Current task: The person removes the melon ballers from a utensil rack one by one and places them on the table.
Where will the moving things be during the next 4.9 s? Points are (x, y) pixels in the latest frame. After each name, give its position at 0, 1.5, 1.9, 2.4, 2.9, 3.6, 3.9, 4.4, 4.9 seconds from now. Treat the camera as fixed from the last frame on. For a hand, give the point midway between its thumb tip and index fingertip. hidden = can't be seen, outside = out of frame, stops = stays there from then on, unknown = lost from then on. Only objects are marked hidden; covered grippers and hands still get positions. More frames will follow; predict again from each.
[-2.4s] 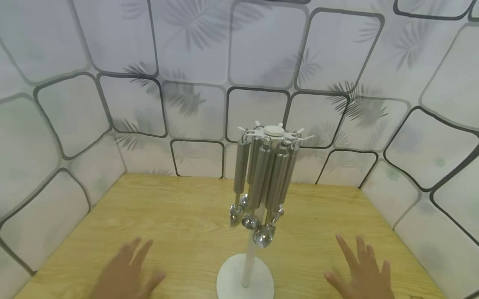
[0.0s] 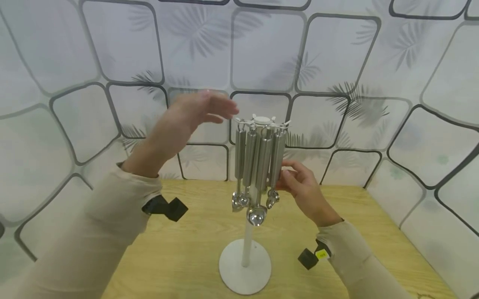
round steel melon baller: (278, 164) (287, 161) (297, 162) (310, 174) (324, 190) (323, 221) (320, 229) (318, 243) (319, 249)
left hand: (224, 102) (259, 108) (262, 113) (260, 115) (261, 117) (264, 116) stops
right hand: (279, 168) (281, 168) (290, 170) (304, 178) (316, 191) (316, 216) (314, 225) (313, 236) (315, 243)

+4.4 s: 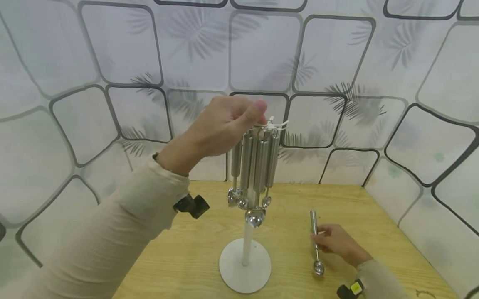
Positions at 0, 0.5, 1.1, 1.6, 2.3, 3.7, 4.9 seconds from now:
small oval steel melon baller: hidden hidden hidden hidden hidden (273, 164) (307, 178)
left hand: (263, 116) (264, 116) (263, 116) (264, 117) (261, 118) (260, 117) (265, 132)
right hand: (311, 234) (314, 241) (313, 244) (314, 230) (304, 190) (267, 159) (304, 176)

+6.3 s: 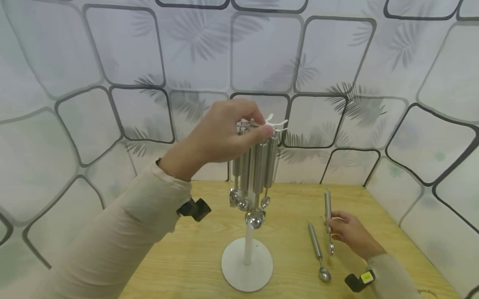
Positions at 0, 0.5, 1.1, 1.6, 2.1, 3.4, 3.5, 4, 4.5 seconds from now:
small oval steel melon baller: (329, 221) (332, 237) (331, 245) (328, 247) stops
right hand: (326, 218) (329, 232) (327, 241) (325, 244) (325, 243) (293, 182) (288, 179) (264, 179) (267, 184)

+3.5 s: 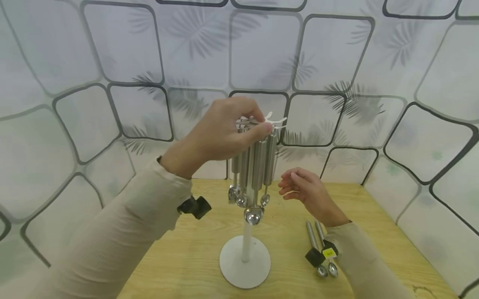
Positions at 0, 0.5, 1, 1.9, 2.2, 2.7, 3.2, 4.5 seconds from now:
small fluted steel melon baller: (269, 166) (265, 165) (270, 167) (299, 168) (305, 176) (315, 187) (328, 200) (339, 237)
right hand: (286, 176) (262, 176) (265, 181) (294, 180) (301, 184) (313, 195) (326, 207) (337, 239)

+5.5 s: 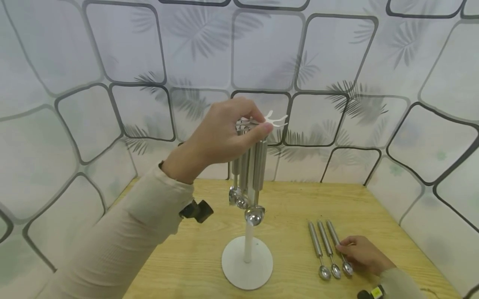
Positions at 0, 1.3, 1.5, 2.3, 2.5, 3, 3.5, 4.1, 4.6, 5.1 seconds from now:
large steel scoop: (258, 179) (258, 179) (258, 179) (264, 174) (263, 173) (267, 171) (268, 175) (288, 172) (301, 197) (325, 213)
left hand: (266, 129) (268, 125) (269, 125) (273, 124) (270, 124) (267, 117) (264, 118) (266, 121) (266, 124) (265, 126)
right hand: (337, 247) (326, 204) (320, 195) (286, 177) (278, 177) (266, 179) (267, 184) (283, 181) (299, 201) (322, 214)

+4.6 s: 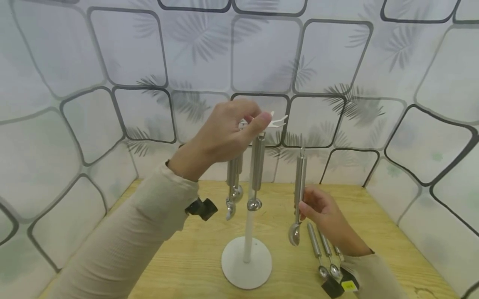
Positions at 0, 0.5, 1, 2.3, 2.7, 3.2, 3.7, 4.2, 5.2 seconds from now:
large steel scoop: (299, 197) (323, 213) (341, 222) (351, 246) (349, 247) (347, 248) (347, 247) (347, 247) hidden
right hand: (297, 201) (320, 213) (338, 220) (348, 240) unknown

